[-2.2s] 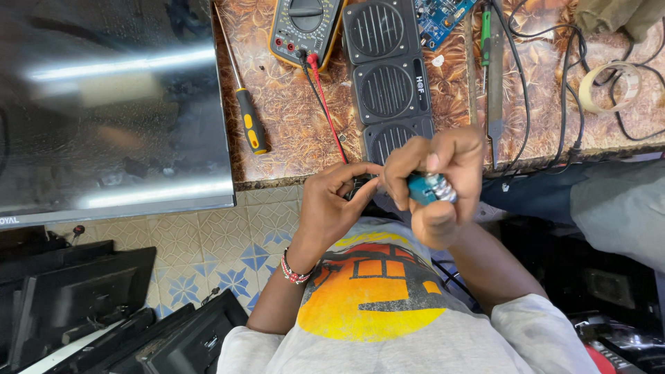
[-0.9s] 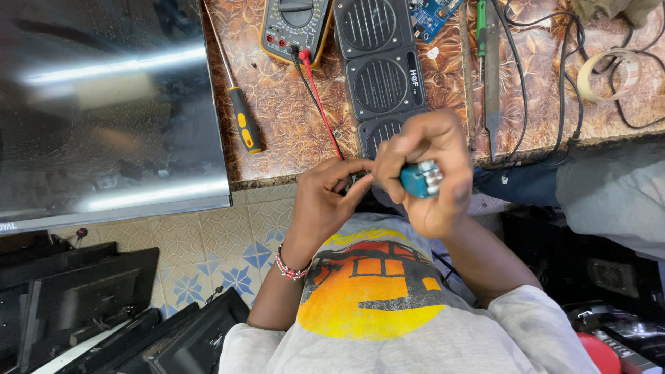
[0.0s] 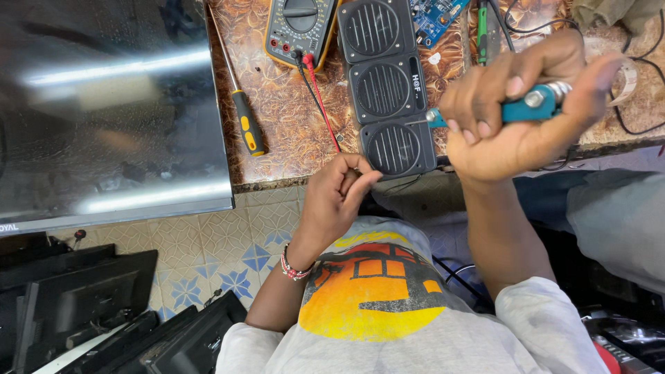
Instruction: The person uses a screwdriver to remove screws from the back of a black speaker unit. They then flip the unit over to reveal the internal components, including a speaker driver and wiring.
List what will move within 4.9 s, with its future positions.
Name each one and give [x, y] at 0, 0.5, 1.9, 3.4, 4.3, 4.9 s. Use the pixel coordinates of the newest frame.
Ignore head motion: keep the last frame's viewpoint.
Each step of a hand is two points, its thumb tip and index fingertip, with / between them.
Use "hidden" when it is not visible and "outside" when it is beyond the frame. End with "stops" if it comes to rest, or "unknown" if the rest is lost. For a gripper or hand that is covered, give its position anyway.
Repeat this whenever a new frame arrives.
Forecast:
teal folding screwdriver set: [509, 109] [405, 92] [365, 97] [367, 94] [390, 79] [394, 44]
left hand: [376, 174]/[368, 179] [338, 164]/[345, 180] [385, 189]/[388, 180] [371, 115]/[360, 119] [368, 108]/[366, 112] [364, 117]/[366, 97]
right hand: [607, 73]/[512, 88] [443, 52]/[395, 76] [361, 64]/[367, 55] [397, 118]/[395, 109] [436, 54]/[361, 59] [426, 34]/[373, 24]

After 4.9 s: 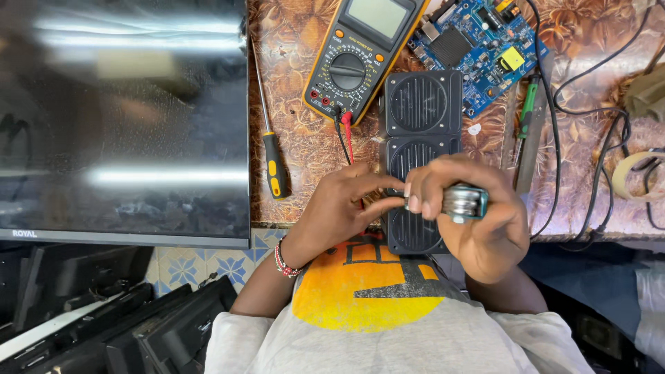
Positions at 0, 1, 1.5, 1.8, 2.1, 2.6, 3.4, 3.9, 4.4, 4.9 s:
teal folding screwdriver set: [457, 203] [548, 227] [514, 210] [520, 195] [520, 207] [514, 207] [510, 221] [534, 214] [517, 243] [513, 203]
left hand: [400, 205]/[405, 186] [376, 172]/[373, 184] [464, 219]/[452, 199] [453, 193]/[447, 203] [451, 196]/[457, 199] [451, 196]/[448, 202] [448, 196]/[441, 200] [456, 196]/[454, 193] [454, 202]/[456, 205] [457, 195]/[461, 196]
right hand: [496, 215]/[436, 166] [630, 240]/[529, 207] [535, 197]/[499, 187] [531, 223]/[535, 177] [556, 227]/[492, 187] [593, 220]/[486, 191] [591, 216]/[494, 201] [583, 264]/[547, 181] [611, 269]/[520, 207] [574, 281]/[531, 165]

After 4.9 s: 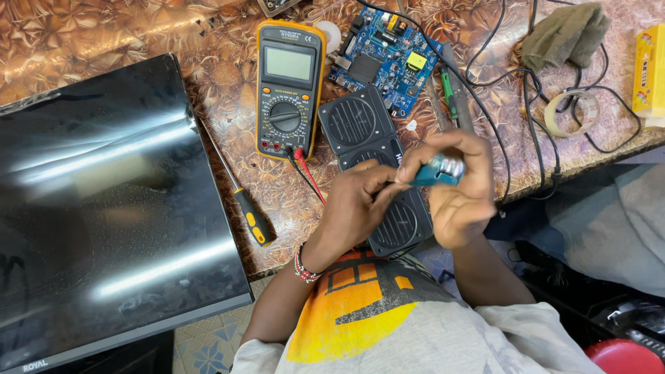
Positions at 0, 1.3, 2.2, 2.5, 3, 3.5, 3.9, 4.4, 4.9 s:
teal folding screwdriver set: [433, 172] [499, 175] [426, 120] [404, 118] [397, 143] [405, 128] [400, 127] [418, 130] [399, 122]
left hand: [405, 184]/[410, 184] [404, 185]/[396, 180] [381, 162]/[379, 141] [390, 149]/[392, 132] [391, 150]/[391, 147] [383, 148]/[381, 150] [390, 148]/[384, 148] [391, 153]/[394, 141] [392, 147]/[387, 148]
right hand: [496, 216]/[437, 139] [570, 181]/[510, 155] [456, 112]/[424, 103] [420, 71]/[398, 107] [441, 89]/[429, 95] [432, 94]/[397, 113] [442, 90]/[408, 107] [457, 85]/[410, 99] [407, 140]/[420, 85]

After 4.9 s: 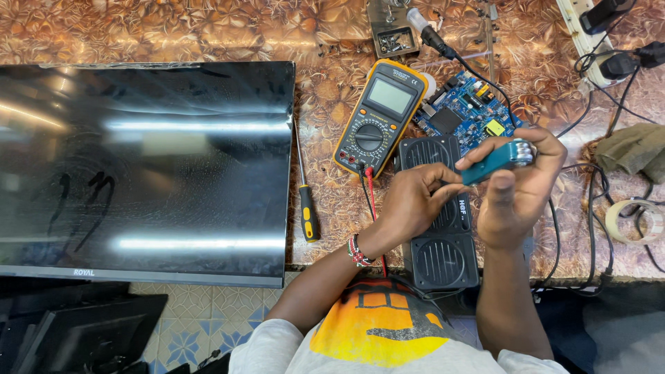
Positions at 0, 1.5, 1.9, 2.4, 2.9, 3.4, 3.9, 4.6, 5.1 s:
teal folding screwdriver set: [495, 162] [516, 177] [515, 178] [578, 165] [474, 162] [459, 174] [438, 164] [432, 158] [450, 176]
left hand: [466, 188]/[460, 187] [458, 194]/[450, 191] [459, 193]/[445, 193] [460, 190]/[445, 188] [379, 173]/[376, 178] [409, 202]/[415, 181] [414, 206]/[418, 185] [413, 188]/[422, 188] [420, 190]/[420, 194]
right hand: [502, 176]/[520, 139] [558, 180]/[526, 151] [539, 188]/[531, 156] outside/[591, 142] [512, 147]/[455, 152] [497, 159]/[439, 165] [476, 141]/[422, 148] [464, 133]/[414, 160] [479, 146]/[428, 161]

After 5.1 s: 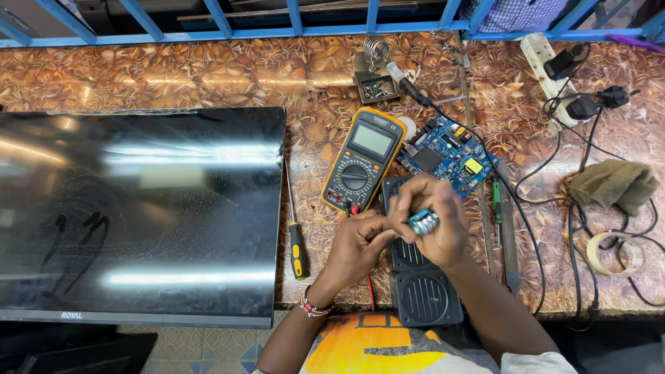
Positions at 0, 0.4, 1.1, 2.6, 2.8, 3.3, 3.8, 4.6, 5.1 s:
teal folding screwdriver set: [421, 221] [409, 208] [426, 221] [415, 207] [425, 214] [442, 204] [406, 210] [399, 205] [398, 211]
left hand: [400, 231]/[400, 235] [400, 232]/[394, 226] [404, 233]/[406, 235] [398, 241]/[398, 217] [395, 235]/[396, 223] [369, 211]/[376, 216] [388, 223]/[393, 202] [395, 216]/[407, 207] [391, 214]/[402, 202]
right hand: [444, 195]/[402, 207] [442, 190]/[388, 186] [461, 198]/[407, 210] [449, 192]/[410, 193] [447, 221]/[421, 196] [470, 191]/[441, 189] [427, 182]/[409, 177] [400, 220]/[410, 205] [398, 208]/[416, 190]

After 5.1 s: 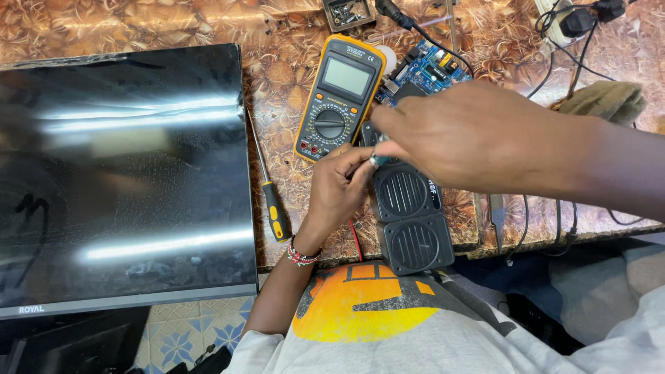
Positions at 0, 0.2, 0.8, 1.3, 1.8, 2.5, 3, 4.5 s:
teal folding screwdriver set: [380, 159] [390, 147] [409, 134] [432, 128] [433, 138] [432, 139] [452, 159] [474, 133]
left hand: [372, 162]/[383, 148] [377, 163]/[379, 163] [374, 166]/[364, 175] [381, 164]/[385, 163] [384, 147]/[373, 184] [366, 171]/[349, 188] [372, 173]/[358, 183] [385, 167]/[383, 197]
right hand: [380, 156]/[400, 133] [418, 178]/[392, 169] [435, 144]/[378, 125] [450, 126]/[403, 128] [448, 141]/[400, 122] [446, 156]/[391, 94] [478, 124]/[415, 141] [566, 82]/[522, 90]

